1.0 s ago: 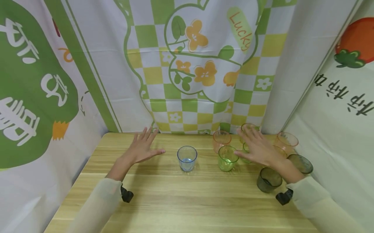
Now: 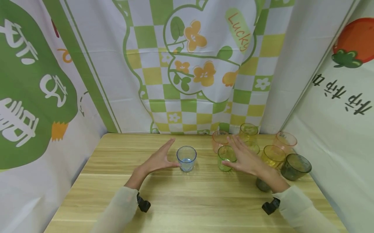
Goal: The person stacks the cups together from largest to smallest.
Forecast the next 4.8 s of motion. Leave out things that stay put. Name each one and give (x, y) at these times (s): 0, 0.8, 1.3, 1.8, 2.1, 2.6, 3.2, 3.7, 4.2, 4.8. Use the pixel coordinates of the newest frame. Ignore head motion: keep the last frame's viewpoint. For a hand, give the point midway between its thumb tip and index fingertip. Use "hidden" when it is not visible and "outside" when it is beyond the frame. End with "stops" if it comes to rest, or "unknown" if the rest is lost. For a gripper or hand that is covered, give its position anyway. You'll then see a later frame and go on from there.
green translucent cup: (227, 158) (227, 158) (226, 158) (226, 157) (226, 155) (221, 150) (213, 145) (204, 142) (197, 142) (192, 146)
left hand: (180, 150) (187, 155) stops
right hand: (227, 149) (226, 152) (226, 152) (227, 150) (227, 149) (223, 144) (214, 140) (207, 139) (200, 138) (194, 142)

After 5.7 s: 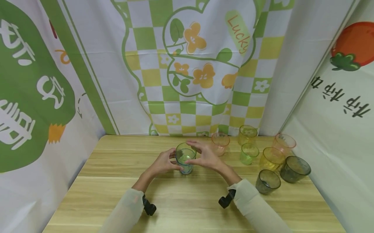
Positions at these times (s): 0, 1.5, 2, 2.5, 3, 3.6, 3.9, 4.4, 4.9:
right hand: (189, 152) (202, 144) (211, 141) (217, 138) (219, 138) stops

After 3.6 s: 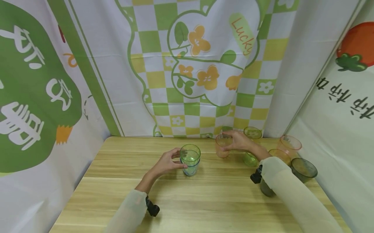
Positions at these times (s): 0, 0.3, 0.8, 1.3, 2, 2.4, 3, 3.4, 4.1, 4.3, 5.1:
pink translucent cup: (223, 146) (223, 146) (224, 147) (223, 148) (222, 145) (223, 141) (220, 138) (216, 137) (203, 138) (200, 139) (193, 146)
right hand: (224, 140) (224, 141) (224, 142) (224, 142) (224, 140) (225, 138) (224, 135) (219, 134) (207, 136) (204, 138) (196, 143)

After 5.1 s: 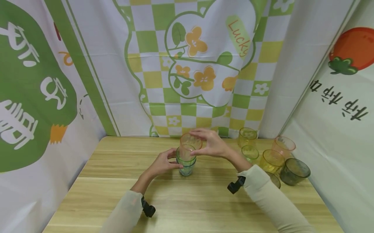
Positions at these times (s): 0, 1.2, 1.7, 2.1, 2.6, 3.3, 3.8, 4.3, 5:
right hand: (192, 144) (188, 148) (195, 148) (204, 148) (220, 148) (238, 150) (254, 152) (265, 155) (269, 157)

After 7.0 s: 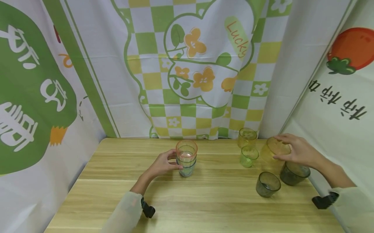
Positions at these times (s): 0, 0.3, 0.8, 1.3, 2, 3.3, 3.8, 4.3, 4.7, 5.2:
yellow translucent cup: (274, 150) (270, 147) (258, 143) (245, 141) (227, 135) (195, 137) (188, 143) (187, 148) stops
right hand: (275, 147) (269, 144) (258, 141) (245, 138) (229, 134) (197, 135) (190, 139) (188, 143) (188, 144) (196, 143)

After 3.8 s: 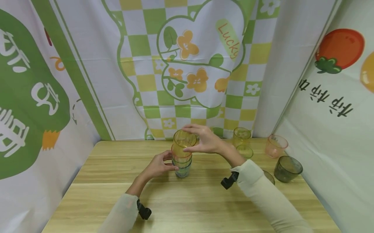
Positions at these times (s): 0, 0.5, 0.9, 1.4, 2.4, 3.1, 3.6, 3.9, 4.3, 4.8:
right hand: (185, 140) (183, 144) (183, 144) (191, 143) (223, 133) (234, 132) (238, 133) stops

